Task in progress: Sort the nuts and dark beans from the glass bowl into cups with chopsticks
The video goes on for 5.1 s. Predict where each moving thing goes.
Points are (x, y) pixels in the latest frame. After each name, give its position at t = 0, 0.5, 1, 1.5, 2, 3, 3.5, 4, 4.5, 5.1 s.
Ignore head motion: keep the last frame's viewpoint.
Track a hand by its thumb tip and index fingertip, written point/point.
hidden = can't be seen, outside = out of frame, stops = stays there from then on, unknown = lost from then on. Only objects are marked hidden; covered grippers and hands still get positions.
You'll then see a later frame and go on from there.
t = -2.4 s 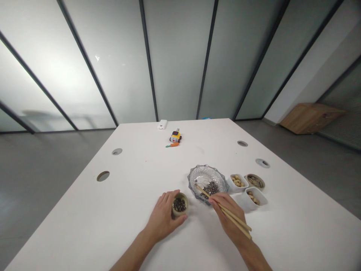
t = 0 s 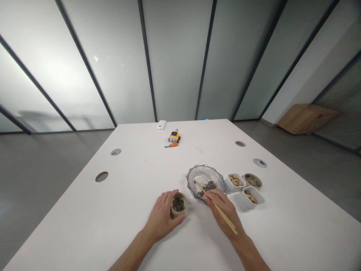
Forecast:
pair of wooden chopsticks: (216, 207) (217, 209) (218, 209) (219, 209) (222, 207) (230, 208) (232, 209) (233, 209) (234, 210) (230, 213)
right hand: (206, 197)/(202, 197) (207, 200)/(203, 200) (208, 200)/(204, 200) (210, 199)/(205, 199) (213, 197)/(209, 198) (217, 199)/(215, 204) (218, 201)/(216, 204) (218, 200)/(215, 202) (220, 203)/(217, 204) (215, 205)/(212, 206)

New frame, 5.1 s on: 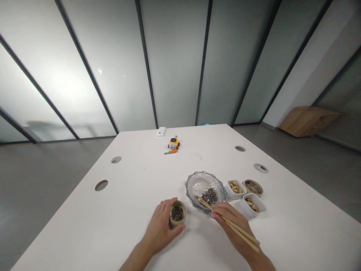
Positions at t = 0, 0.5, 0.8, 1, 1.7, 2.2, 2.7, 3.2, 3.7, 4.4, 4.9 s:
pair of wooden chopsticks: (228, 222) (230, 224) (229, 222) (228, 223) (226, 222) (227, 221) (225, 220) (223, 218) (229, 215) (221, 216) (223, 218)
right hand: (213, 214)/(210, 215) (215, 214)/(212, 214) (214, 212)/(211, 214) (214, 213)/(210, 214) (214, 213)/(210, 215) (213, 213)/(210, 209) (211, 210)/(208, 208) (210, 207)/(206, 210) (215, 204)/(213, 207) (209, 209)/(208, 212) (210, 209)/(208, 210)

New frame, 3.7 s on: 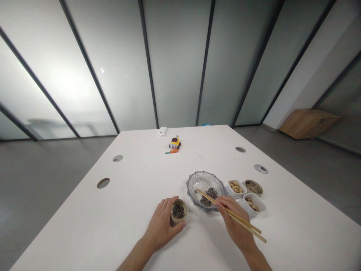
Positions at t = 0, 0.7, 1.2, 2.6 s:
pair of wooden chopsticks: (230, 213) (222, 214) (224, 216) (242, 206)
right hand: (217, 202)/(215, 205) (210, 207)/(210, 211) (211, 207)/(210, 208) (226, 199)/(225, 199)

